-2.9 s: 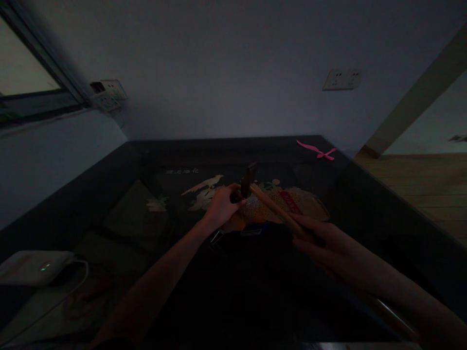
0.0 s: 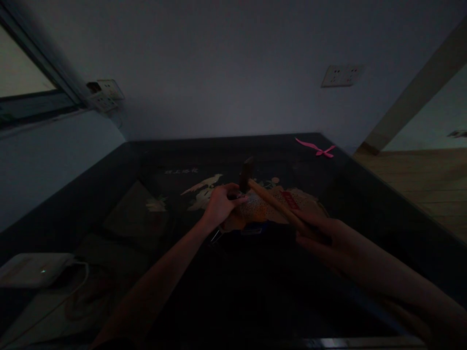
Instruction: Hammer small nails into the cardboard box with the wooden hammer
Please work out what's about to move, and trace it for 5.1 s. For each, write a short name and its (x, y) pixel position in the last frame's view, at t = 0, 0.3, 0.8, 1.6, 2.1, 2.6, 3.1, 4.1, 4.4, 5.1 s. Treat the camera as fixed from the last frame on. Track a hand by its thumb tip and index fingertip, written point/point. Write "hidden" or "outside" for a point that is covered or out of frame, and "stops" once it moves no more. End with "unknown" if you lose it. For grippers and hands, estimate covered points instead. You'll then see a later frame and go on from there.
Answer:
wooden-handled hammer: (282, 208) (284, 210) (283, 213) (283, 214) (285, 209) (284, 210) (282, 214) (284, 212) (287, 213) (298, 218)
right hand: (298, 237)/(279, 225) (298, 238)/(279, 223) (299, 238)/(281, 223) (297, 239)/(281, 224) (297, 237)/(284, 222) (296, 237)/(282, 222) (296, 239)/(281, 225) (295, 240)/(281, 219) (298, 244)/(285, 219) (309, 250)/(295, 223)

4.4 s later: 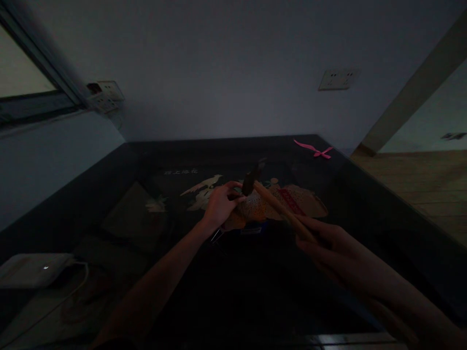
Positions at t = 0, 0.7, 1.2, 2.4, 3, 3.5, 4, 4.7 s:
wooden-handled hammer: (285, 212) (296, 216) (319, 217) (321, 221) (320, 222) (319, 221) (315, 220) (300, 196)
small metal nail: hidden hidden hidden (207, 245) (243, 190) (246, 194) (246, 196) (246, 199)
left hand: (244, 200)/(243, 189) (245, 200)/(245, 191) (209, 202)/(208, 195) (203, 238)/(201, 238) (244, 191)/(242, 187) (246, 192)/(245, 191) (247, 194)/(245, 192) (246, 197)/(246, 195)
right hand: (296, 241)/(283, 218) (307, 247)/(294, 221) (332, 257)/(320, 234) (330, 257)/(319, 234) (335, 262)/(320, 239) (330, 259)/(318, 237) (326, 258)/(314, 236) (313, 236)/(298, 208)

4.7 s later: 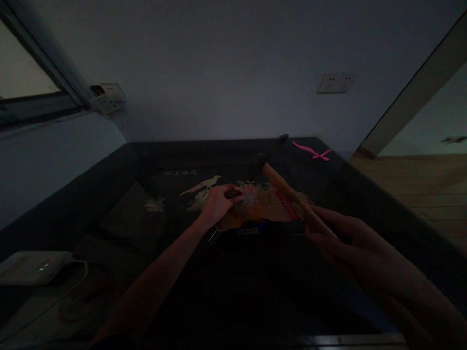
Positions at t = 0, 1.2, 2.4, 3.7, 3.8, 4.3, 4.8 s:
wooden-handled hammer: (294, 197) (280, 204) (275, 212) (280, 208) (278, 210) (275, 215) (281, 210)
right hand: (305, 235)/(293, 209) (289, 235)/(276, 219) (288, 234)/(272, 221) (288, 235)/(277, 215) (287, 236)/(277, 217) (285, 237)/(273, 222) (291, 238)/(279, 218)

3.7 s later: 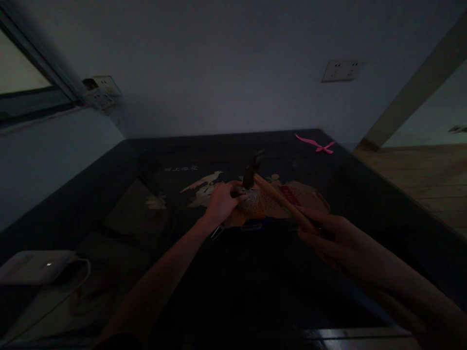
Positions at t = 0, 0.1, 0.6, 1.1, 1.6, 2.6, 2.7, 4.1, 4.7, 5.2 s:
wooden-handled hammer: (286, 204) (284, 206) (281, 211) (287, 206) (319, 218) (323, 227) (324, 228) (311, 222) (313, 203) (294, 194)
small metal nail: hidden hidden hidden hidden hidden (214, 238) (215, 239) (250, 191) stops
left hand: (246, 196)/(245, 187) (246, 196)/(246, 188) (246, 196)/(246, 189) (246, 196)/(245, 188) (231, 190)/(232, 178) (212, 245)/(212, 246) (211, 245)/(212, 246) (251, 189)/(251, 187) (249, 193)/(250, 189) (252, 194)/(250, 193)
right hand: (295, 232)/(283, 211) (294, 233)/(282, 213) (292, 235)/(279, 218) (298, 236)/(285, 214) (332, 263)/(317, 235) (335, 271)/(320, 246) (334, 270)/(320, 244) (323, 260)/(312, 239) (321, 243)/(309, 216) (307, 230)/(292, 195)

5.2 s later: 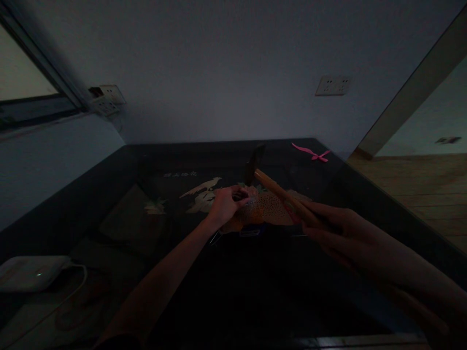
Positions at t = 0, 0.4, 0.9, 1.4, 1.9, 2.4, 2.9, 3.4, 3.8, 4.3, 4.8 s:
wooden-handled hammer: (290, 199) (289, 201) (292, 199) (287, 208) (286, 211) (291, 208) (289, 209) (285, 216) (285, 217) (287, 212) (292, 208)
right hand: (302, 233)/(288, 201) (300, 234)/(285, 204) (302, 235)/(287, 206) (300, 235)/(285, 217) (299, 238)/(286, 218) (301, 238)/(289, 215) (300, 239)/(287, 217) (299, 239)/(285, 219) (297, 239)/(283, 220) (297, 240)/(284, 219) (302, 239)/(291, 217)

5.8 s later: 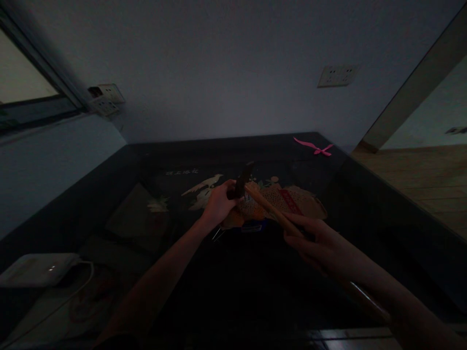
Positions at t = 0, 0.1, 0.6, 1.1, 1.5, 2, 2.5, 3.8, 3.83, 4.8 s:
wooden-handled hammer: (276, 213) (277, 212) (286, 206) (323, 222) (335, 225) (336, 222) (313, 225) (303, 218) (304, 218) (298, 204)
small metal nail: hidden hidden hidden hidden (218, 240) (224, 251) (228, 233) (255, 194) stops
left hand: (242, 199)/(242, 187) (241, 199)/(241, 187) (242, 198)/(243, 189) (205, 202)/(202, 196) (215, 244)/(219, 241) (214, 247)/(217, 248) (221, 228)/(217, 225) (254, 193)/(254, 191) stops
right hand: (285, 239)/(274, 218) (286, 238)/(275, 216) (295, 239)/(285, 215) (336, 261)/(323, 237) (347, 263)/(334, 239) (348, 260)/(335, 237) (326, 261)/(314, 242) (313, 250)/(302, 230) (312, 250)/(302, 230) (309, 232)/(296, 210)

